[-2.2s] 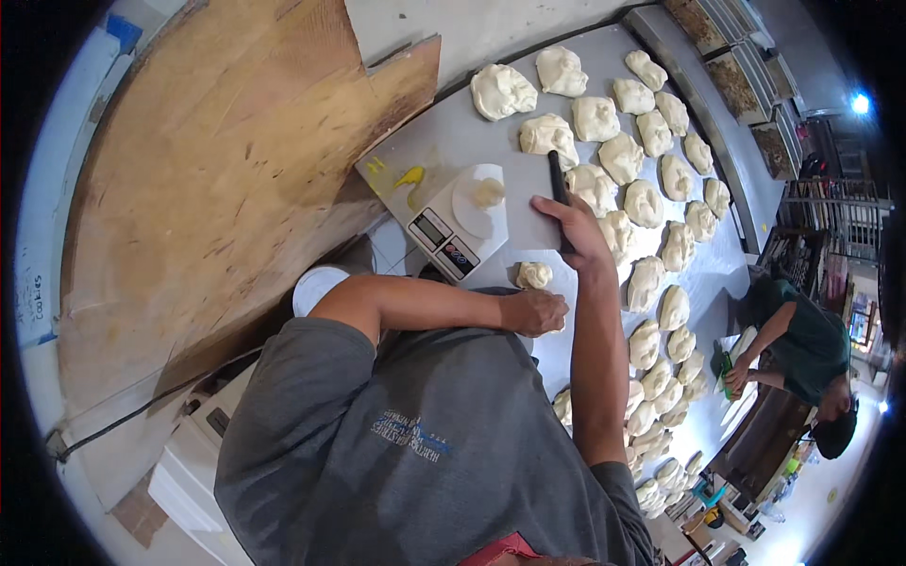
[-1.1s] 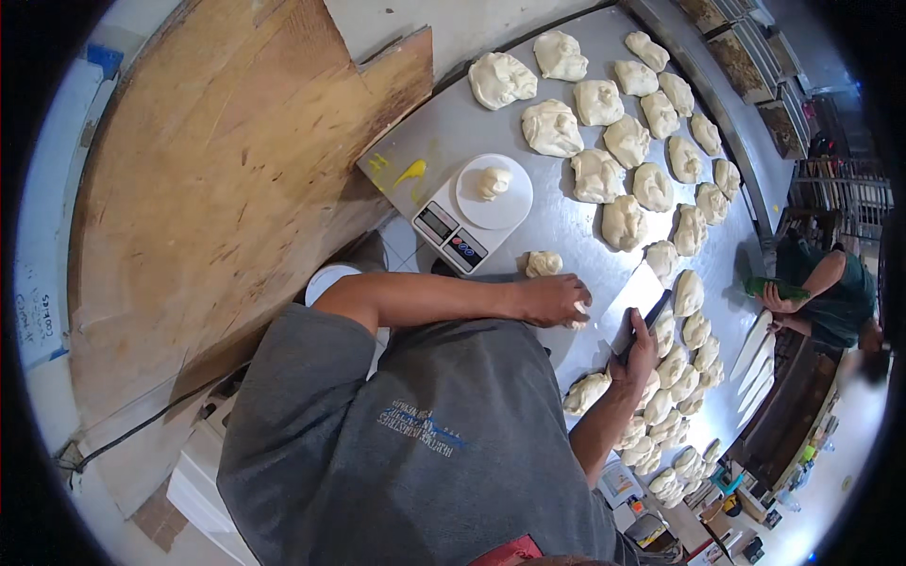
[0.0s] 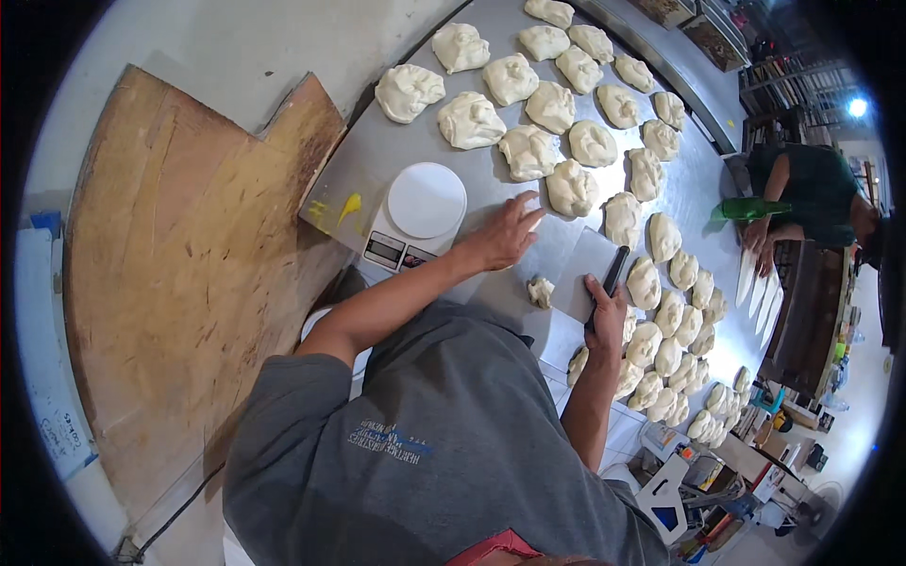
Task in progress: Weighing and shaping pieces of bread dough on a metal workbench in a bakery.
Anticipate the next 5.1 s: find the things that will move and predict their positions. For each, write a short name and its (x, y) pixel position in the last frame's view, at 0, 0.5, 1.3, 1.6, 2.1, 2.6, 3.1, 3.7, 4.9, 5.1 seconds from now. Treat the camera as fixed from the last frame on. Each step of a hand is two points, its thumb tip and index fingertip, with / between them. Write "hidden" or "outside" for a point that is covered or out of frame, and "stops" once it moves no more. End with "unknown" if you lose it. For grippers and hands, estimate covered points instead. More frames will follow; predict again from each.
metal dough scraper with black handle: (590, 277) (573, 274) (560, 265) (556, 266) (537, 265) (512, 256) (539, 252) (541, 261) (525, 244) (511, 238)
small dough piece: (503, 251) (504, 247) (428, 202) (437, 196) (489, 252) (485, 257) (427, 186) stops
left hand: (531, 232)/(538, 209) (498, 259)/(509, 234) (395, 162)/(400, 157) (439, 189)/(437, 177) (489, 255)/(495, 240) (485, 262)/(492, 249) (440, 199)/(449, 173) (493, 258)/(499, 250) (438, 191)/(437, 179) (435, 192)/(435, 177)
right hand: (589, 279)/(592, 275) (575, 274)/(577, 269) (564, 268)/(568, 261) (558, 269)/(563, 262) (534, 270)/(547, 267) (507, 272)/(522, 271) (534, 257)/(545, 249) (536, 266)/(547, 258) (518, 256)/(529, 246) (508, 246)/(519, 238)

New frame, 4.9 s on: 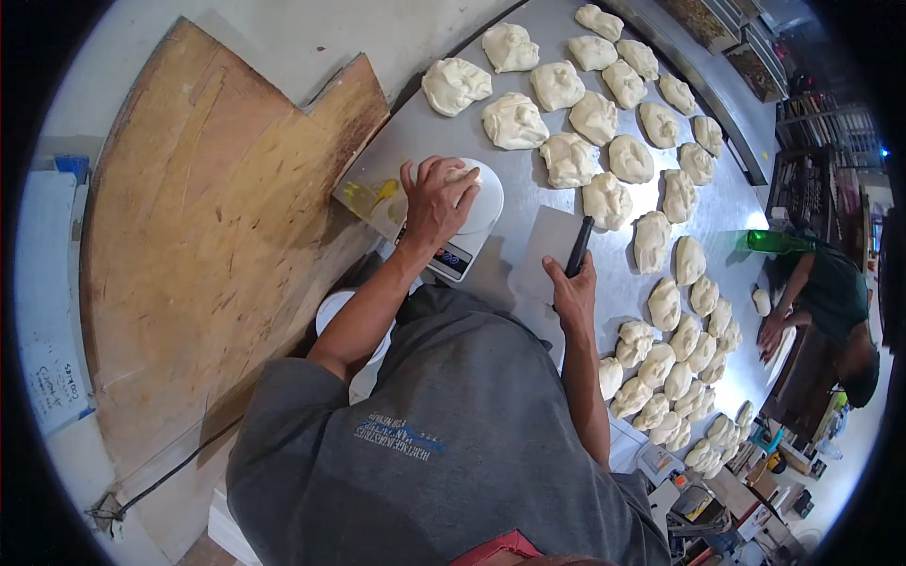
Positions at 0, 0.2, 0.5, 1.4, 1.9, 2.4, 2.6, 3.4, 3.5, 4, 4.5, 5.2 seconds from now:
metal dough scraper with black handle: (555, 252) (543, 244) (508, 214) (565, 189) (624, 273) (617, 275) (610, 273) (625, 301) (624, 305) (582, 307) (590, 289) (595, 298)
small dough piece: (462, 177) (463, 179) (462, 180) (461, 182) (461, 182) (462, 179) (462, 177) (526, 231) (527, 244) (519, 250) stops
small dough piece: (572, 302) (572, 302) (572, 302) (572, 302) (575, 306) (568, 302) (568, 302) (568, 302) (568, 302) (563, 298) (526, 258) (457, 191)
left hand: (475, 188)/(476, 176) (472, 188)/(474, 174) (475, 193)/(478, 180) (530, 276)/(539, 268) (568, 311)/(567, 312) (503, 208)/(508, 187) (471, 183)/(473, 153) (516, 243)/(533, 221) (522, 265)/(541, 241) (554, 313)/(572, 294) (497, 227)/(492, 183) (534, 305)/(550, 293)
right hand: (547, 263)/(559, 254) (539, 251)/(550, 245) (504, 225)/(518, 219) (559, 195)/(568, 183) (621, 275)/(631, 269) (615, 280)/(625, 274) (608, 274)/(617, 268) (623, 303)/(629, 300) (622, 306)/(629, 304) (577, 313)/(582, 308) (591, 293)/(597, 289) (597, 301)/(602, 300)

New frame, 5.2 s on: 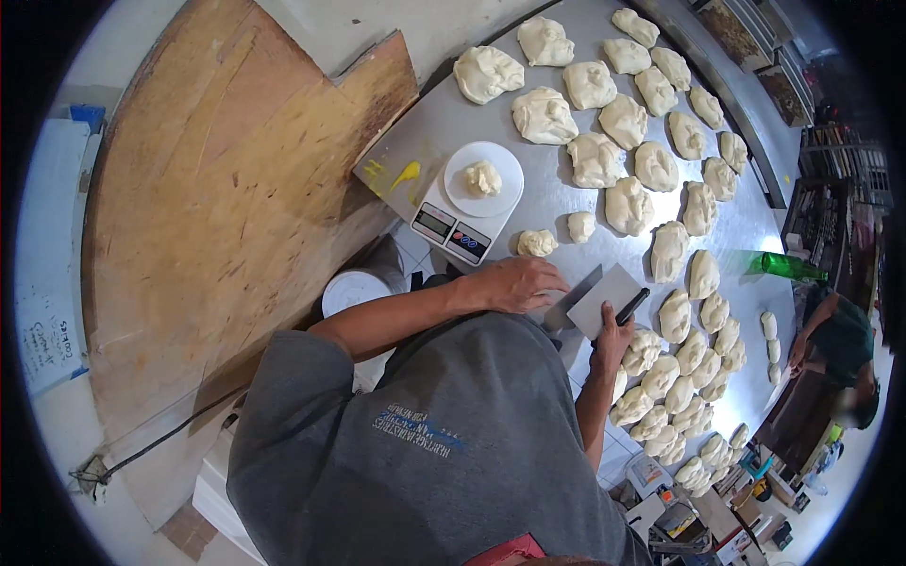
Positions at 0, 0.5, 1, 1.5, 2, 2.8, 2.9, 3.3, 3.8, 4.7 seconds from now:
metal dough scraper with black handle: (607, 301) (606, 294) (590, 285) (561, 268) (561, 262) (583, 277) (577, 276) (566, 272) (557, 262) (592, 274)
left hand: (547, 302)/(565, 292) (537, 254)/(550, 241) (549, 246)/(552, 244) (542, 243)/(540, 241) (510, 197)/(516, 176) (544, 248)/(547, 239) (544, 247)/(546, 238) (545, 246)/(541, 245) (544, 244)/(542, 239) (533, 257)/(556, 241)
right hand: (609, 305)/(614, 304) (607, 297)/(611, 299) (585, 287)/(592, 285) (557, 271)/(565, 270) (555, 265)/(563, 264) (583, 280)/(592, 277) (578, 279)/(587, 277) (563, 276)/(574, 273) (553, 267)/(564, 269) (590, 278)/(597, 277)

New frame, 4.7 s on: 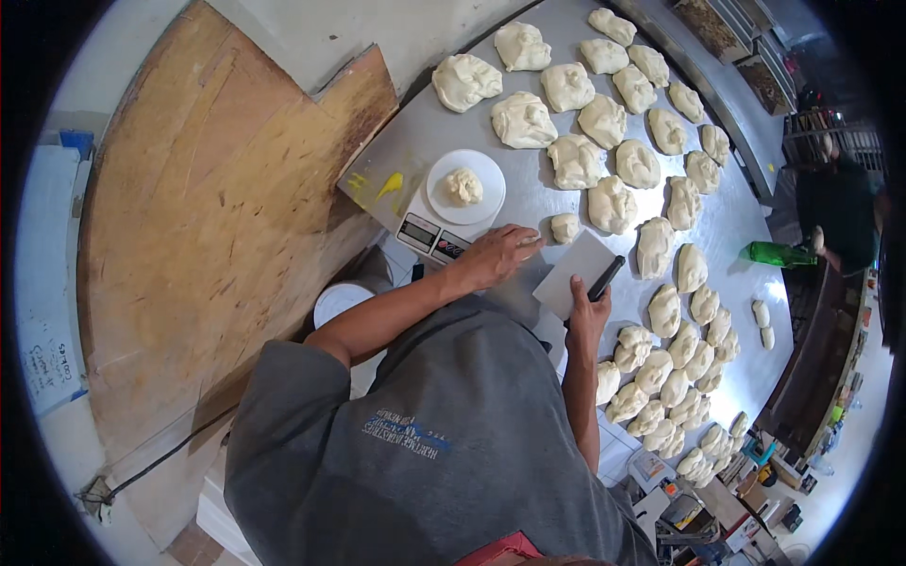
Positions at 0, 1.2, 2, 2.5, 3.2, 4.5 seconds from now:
metal dough scraper with black handle: (579, 275) (595, 293) (604, 297) (602, 295) (609, 294) (547, 199)
small dough piece: (565, 228) (565, 228) (565, 228) (563, 230) (591, 339) (589, 313)
small dough piece: (527, 241) (540, 282) (540, 282) (540, 282) (539, 281) (533, 302)
small dough piece: (463, 185) (465, 172) (525, 251) (524, 239) (519, 246) (519, 246)
left hand: (520, 261)/(541, 244) (482, 192)/(490, 175) (522, 263)/(537, 245) (515, 268)/(535, 246) (540, 290)/(552, 285) (534, 318)/(547, 308)
right hand: (577, 278)/(585, 277) (597, 293)/(601, 297) (594, 290)/(616, 280) (555, 237)/(561, 218) (601, 331)/(597, 321) (584, 304)/(595, 302)

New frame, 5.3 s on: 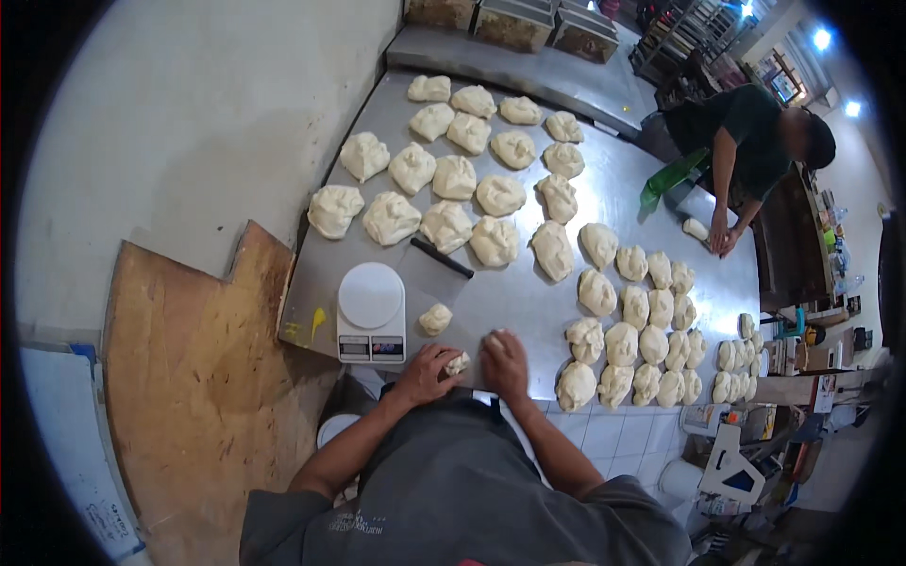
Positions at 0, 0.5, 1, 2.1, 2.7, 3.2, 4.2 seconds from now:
small dough piece: (494, 344) (523, 333) (506, 322) (513, 324) (529, 320) (544, 316) (544, 316)
small dough piece: (456, 364) (459, 359) (457, 359) (457, 357) (457, 357) (474, 354) (493, 366)
left hand: (457, 377)/(459, 353) (452, 384)/(465, 355) (452, 379)/(463, 350) (435, 365)/(440, 343) (434, 361)/(440, 340) (440, 329)/(445, 307) (441, 338)/(441, 308)
right hand: (484, 351)/(487, 340) (516, 327)/(525, 316) (500, 319)/(506, 309) (507, 323)/(512, 318) (528, 309)/(542, 298) (462, 361)/(469, 347) (482, 377)/(483, 363)

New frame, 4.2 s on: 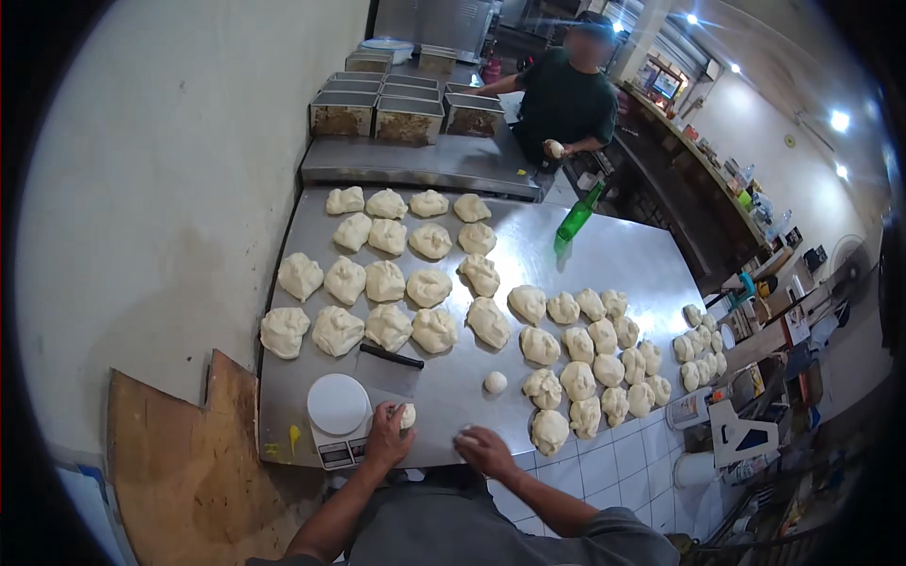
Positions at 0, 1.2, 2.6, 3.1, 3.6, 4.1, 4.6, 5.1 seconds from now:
small dough piece: (467, 439) (460, 437) (452, 427) (459, 373) stops
small dough piece: (405, 416) (410, 414) (409, 413) (412, 413) (433, 425) (466, 407) (455, 416) (443, 425)
left hand: (412, 428)/(403, 402) (415, 435)/(408, 404) (415, 434)/(409, 403) (418, 434)/(413, 403) (432, 437)/(431, 415) (426, 449)/(422, 425) stops
right hand: (461, 451)/(457, 439) (451, 443)/(449, 431) (440, 433)/(442, 428) (452, 373)/(455, 363) (441, 418)/(432, 412) (456, 416)/(455, 402) (424, 430)/(423, 414) (425, 448)/(422, 432)

